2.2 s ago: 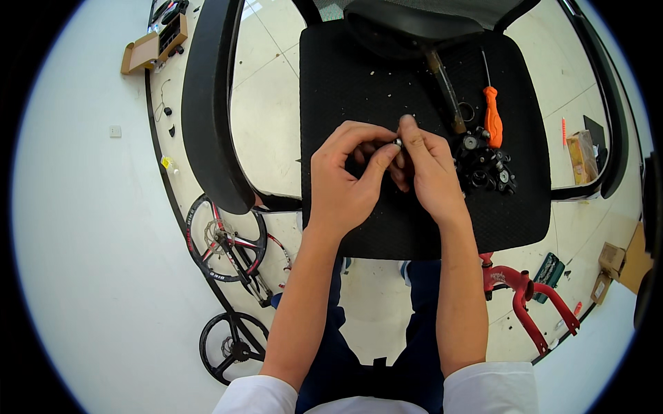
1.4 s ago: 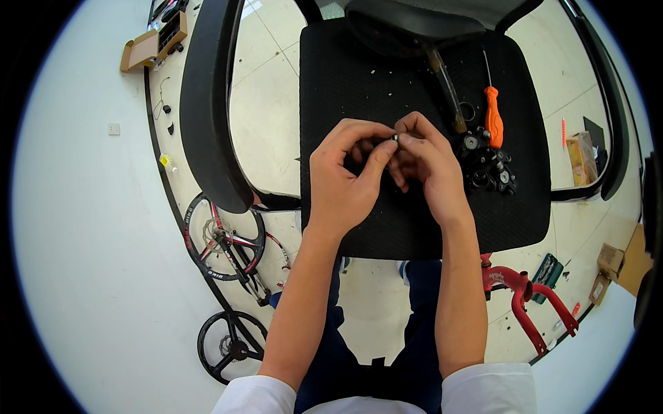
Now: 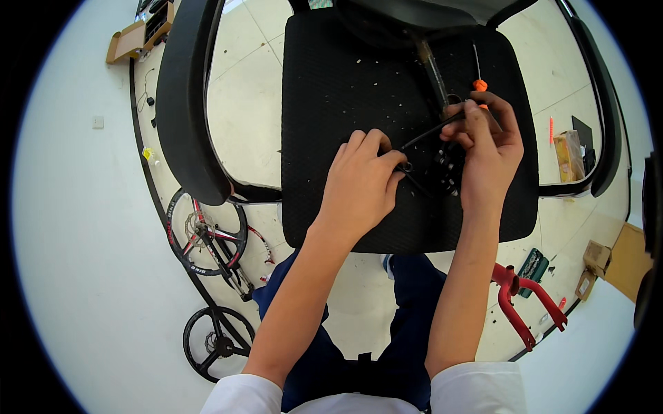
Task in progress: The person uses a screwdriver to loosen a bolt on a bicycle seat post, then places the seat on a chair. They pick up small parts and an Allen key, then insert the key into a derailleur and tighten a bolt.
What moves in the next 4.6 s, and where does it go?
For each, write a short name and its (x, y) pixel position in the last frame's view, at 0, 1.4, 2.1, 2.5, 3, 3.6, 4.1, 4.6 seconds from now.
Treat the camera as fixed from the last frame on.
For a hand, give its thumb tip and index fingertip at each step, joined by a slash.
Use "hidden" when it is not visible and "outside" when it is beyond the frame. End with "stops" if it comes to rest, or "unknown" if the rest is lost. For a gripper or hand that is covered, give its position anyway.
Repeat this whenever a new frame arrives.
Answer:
small silver bolt: (405, 167) (419, 141) (363, 138) stops
small metal ring nut: hidden hidden (441, 135) (422, 133) (404, 128) (384, 125) (395, 131) (390, 124)
thin black Allen key: (430, 132) (452, 135) (391, 178) stops
thick black Allen key: (416, 183) (416, 183) (406, 134) (398, 103) (384, 107) (446, 128) (437, 124) (393, 119)
left hand: (395, 175)/(400, 161) (421, 151)/(413, 138) (317, 96)/(350, 100) (346, 106)/(373, 116) (393, 135)/(396, 118) (386, 136)/(381, 115) (397, 141)/(395, 121) (393, 137)/(389, 117)
right hand: (471, 103)/(469, 94) (480, 120)/(475, 120) (438, 139)/(430, 141) (424, 136)/(415, 138) (413, 137)/(406, 141) (485, 129)/(479, 126) (489, 114)/(478, 113) (450, 121)/(448, 134)

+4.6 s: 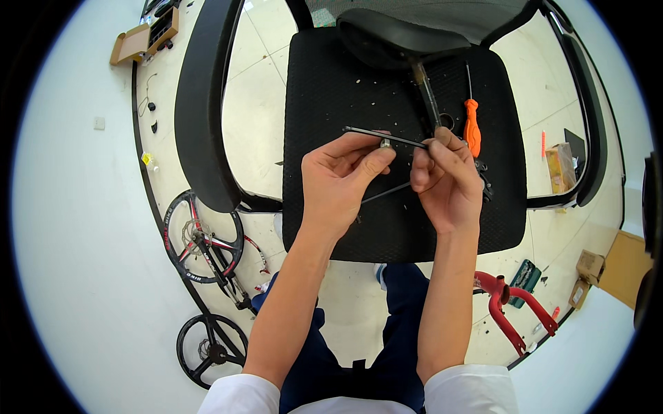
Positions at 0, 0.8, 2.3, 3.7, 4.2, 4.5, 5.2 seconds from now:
small metal ring nut: (385, 143) hidden hidden (409, 164) (392, 156) stops
thin black Allen key: (385, 193) (400, 188) (388, 151) stops
thick black Allen key: (388, 138) (426, 122) (376, 128) stops
left hand: (389, 155)/(385, 136) (383, 203)/(376, 192) (386, 151)/(383, 157) (390, 169)/(395, 155) (383, 156)/(390, 154) (382, 155)/(387, 155) (400, 160)/(390, 156)
right hand: (440, 140)/(439, 152) (427, 130)/(427, 124) (453, 112)/(454, 103) (420, 168)/(410, 151) (395, 166)/(400, 145) (393, 163)/(392, 147) (391, 165)/(390, 147)

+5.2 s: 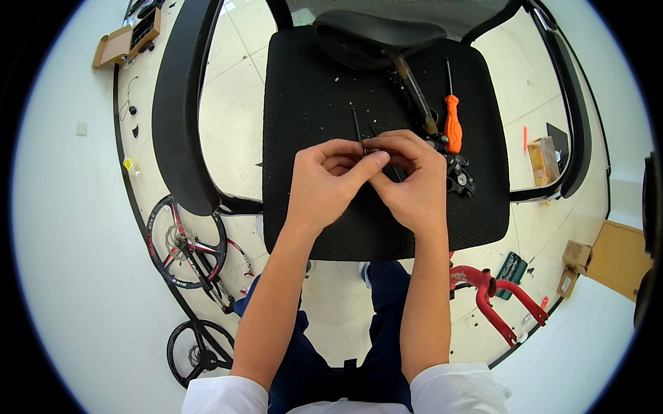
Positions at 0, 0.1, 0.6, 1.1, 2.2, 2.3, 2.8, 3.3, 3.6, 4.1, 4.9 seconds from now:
left hand: (380, 157)/(371, 154) (381, 162)/(371, 154) (327, 119)/(372, 144) (388, 137)/(393, 146) (384, 141)/(379, 151) (385, 142)/(378, 154) (392, 138)/(385, 147) (359, 155)/(350, 143) (345, 161)/(342, 142) (357, 160)/(357, 152) (431, 205)/(417, 173)
right hand: (372, 162)/(370, 144) (372, 163)/(371, 144) (373, 156)/(371, 140) (388, 143)/(389, 132) (402, 136)/(399, 119) (402, 136)/(399, 120) (406, 131)/(406, 111) (387, 147)/(388, 136) (372, 169)/(373, 149) (374, 158)/(374, 147) (453, 149)/(462, 149)

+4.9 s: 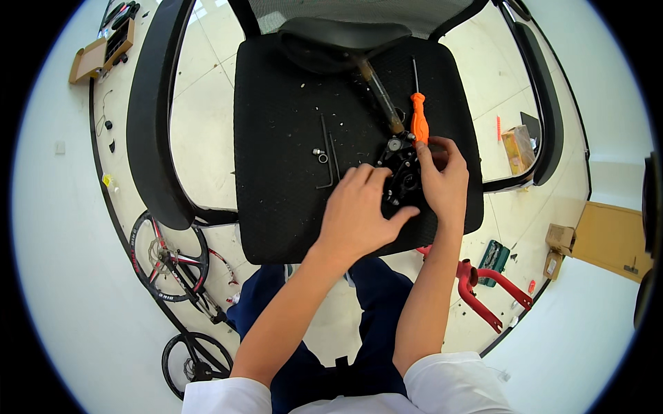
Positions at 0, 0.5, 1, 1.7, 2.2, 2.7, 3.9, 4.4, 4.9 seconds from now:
thin black Allen key: (336, 157) hidden hidden (337, 160) (323, 172) (324, 170) (327, 206) stops
thick black Allen key: (327, 153) (327, 153) (327, 153) (327, 153) (327, 153) (327, 153) (331, 144) (327, 166) (320, 170)
black brake caliper with bracket: (400, 184) (324, 144) (344, 140) stops
black brake caliper with silver disc: (396, 147) (394, 159) (387, 158) (274, 165) (284, 171) (277, 157) (266, 161) stops
left hand: (402, 203)/(386, 172) (342, 157)/(328, 147) (363, 158)/(358, 152) (255, 131)/(278, 147) (280, 143)/(293, 155) (296, 146)/(293, 148) (271, 140)/(280, 149) (284, 142)/(287, 148) (284, 141)/(283, 147)
right hand: (422, 145)/(431, 145) (406, 152)/(420, 142) (394, 161)/(401, 140) (344, 183)/(352, 179) (353, 177)/(344, 182) (347, 174)/(350, 185) (336, 164)/(338, 173) (344, 173)/(351, 180) (334, 169)/(340, 188)

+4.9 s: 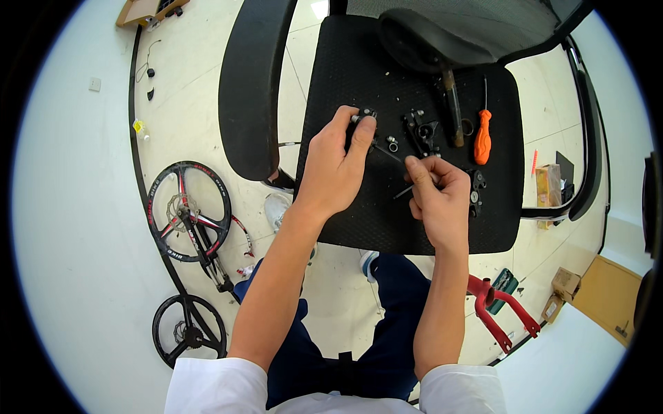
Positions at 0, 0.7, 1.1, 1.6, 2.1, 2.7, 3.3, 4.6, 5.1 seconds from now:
thick black Allen key: (394, 157) (384, 155) (452, 144) (396, 154) hidden hidden (386, 172) (413, 159) (445, 268)
black brake caliper with silver disc: (360, 129) (348, 140) (364, 151) (380, 149) (361, 153) (376, 163) (373, 179) (371, 165) (374, 158)
left hand: (374, 119)/(364, 126) (355, 119)/(351, 141) (362, 123)/(368, 151) (381, 128)/(379, 154) (358, 126)/(362, 154) (373, 135)/(376, 161) (377, 133)/(387, 170) (377, 129)/(383, 167) (371, 122)/(373, 157)
right hand: (409, 160)/(408, 179) (421, 164)/(407, 166) (457, 150)/(441, 163) (397, 155)/(393, 175) (376, 156)/(379, 161) (388, 166)/(390, 173) (383, 175)/(392, 180) (434, 127)/(420, 129) (358, 210)/(349, 191)

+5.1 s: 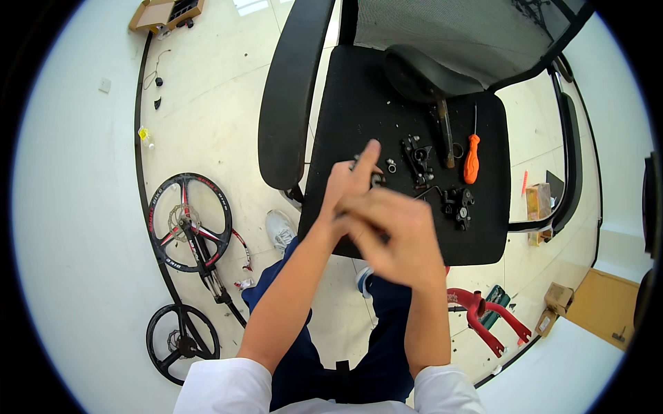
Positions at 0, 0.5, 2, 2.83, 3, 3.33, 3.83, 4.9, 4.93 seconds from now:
thick black Allen key: (432, 244) (455, 344) outside outside outside outside outside outside outside
black brake caliper with silver disc: (374, 178) (392, 358) outside outside outside outside outside outside outside
left hand: (373, 146)/(373, 178) (411, 331)/(406, 344) outside outside outside outside outside outside outside
right hand: (362, 222)/(355, 205) (448, 366)/(455, 329) outside outside outside outside outside outside outside

